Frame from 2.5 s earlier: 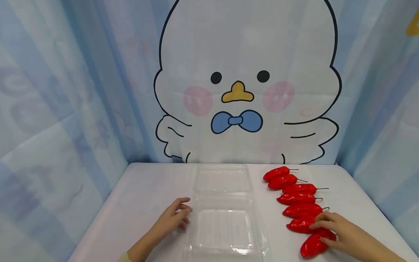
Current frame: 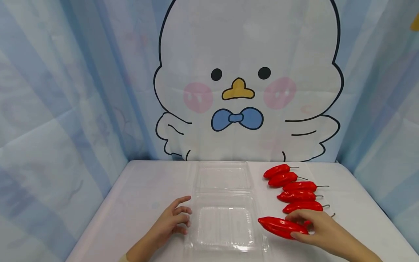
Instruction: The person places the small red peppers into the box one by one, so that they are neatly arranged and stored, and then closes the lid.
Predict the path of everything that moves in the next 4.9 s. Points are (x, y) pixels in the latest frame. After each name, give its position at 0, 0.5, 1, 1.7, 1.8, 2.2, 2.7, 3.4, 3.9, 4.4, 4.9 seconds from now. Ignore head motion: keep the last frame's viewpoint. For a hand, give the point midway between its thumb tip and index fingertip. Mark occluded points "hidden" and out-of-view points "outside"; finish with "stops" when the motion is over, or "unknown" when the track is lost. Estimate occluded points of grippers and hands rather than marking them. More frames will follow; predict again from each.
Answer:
red pepper: (283, 229) (264, 224) (250, 227) (233, 231) (231, 232) (227, 235) (223, 237) (218, 239) stops
right hand: (288, 228) (268, 223) (256, 226) (239, 229) (238, 230) (233, 232) (228, 235) (222, 235) (223, 233) (227, 231) (233, 226)

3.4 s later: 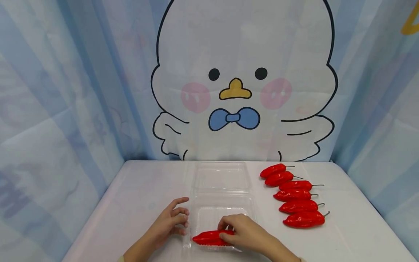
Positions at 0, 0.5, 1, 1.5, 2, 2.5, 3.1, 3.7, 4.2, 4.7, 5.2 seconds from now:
right hand: (219, 234) (220, 232) (224, 230) (230, 224) (242, 218) (256, 218) (277, 218) (299, 217) (305, 218) stops

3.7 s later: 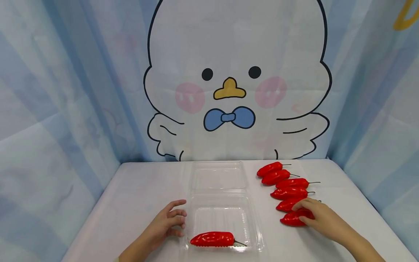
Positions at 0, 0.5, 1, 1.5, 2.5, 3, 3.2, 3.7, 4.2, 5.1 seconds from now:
red pepper: (300, 218) (300, 218) (301, 220) (301, 220) (297, 219) (293, 216) (291, 213) (279, 209) (268, 210) (249, 217)
right hand: (296, 215) (302, 216) (302, 219) (303, 218) (299, 218) (295, 215) (293, 213) (280, 208) (269, 209) (252, 216)

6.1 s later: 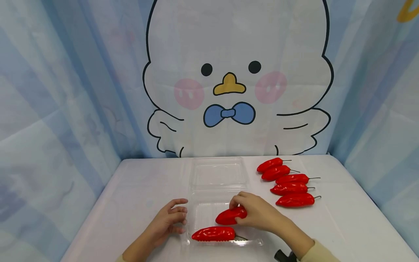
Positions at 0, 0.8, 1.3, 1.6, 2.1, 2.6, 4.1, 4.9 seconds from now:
red pepper: (232, 216) (222, 217) (217, 218) stops
right hand: (234, 215) (225, 216) (218, 217) (215, 218) (213, 219) (214, 219) (239, 203) (261, 199)

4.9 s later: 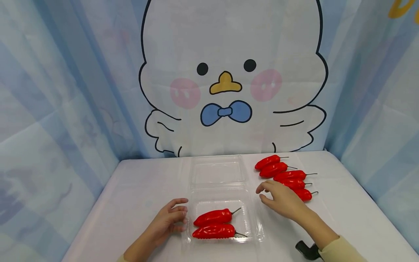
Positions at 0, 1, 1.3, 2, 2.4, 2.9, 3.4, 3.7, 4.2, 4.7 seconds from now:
red pepper: (299, 194) (291, 197) (292, 199) (293, 202) (291, 202) (285, 197) (279, 195) (273, 195) (265, 193) (254, 191)
right hand: (259, 196) (286, 196) (288, 199) (291, 200) (288, 200) (282, 196) (276, 193) (270, 192) (264, 191) (252, 190)

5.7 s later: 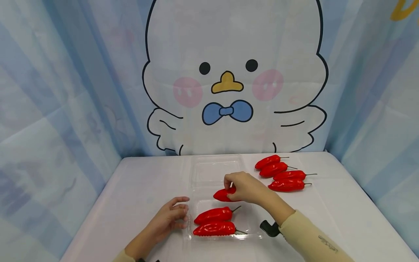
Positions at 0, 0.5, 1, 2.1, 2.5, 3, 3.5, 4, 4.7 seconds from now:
red pepper: (228, 194) (217, 200) (215, 202) stops
right hand: (228, 193) (218, 198) (214, 200) (213, 195) (220, 193) (231, 190) (248, 185) (274, 187) (283, 193)

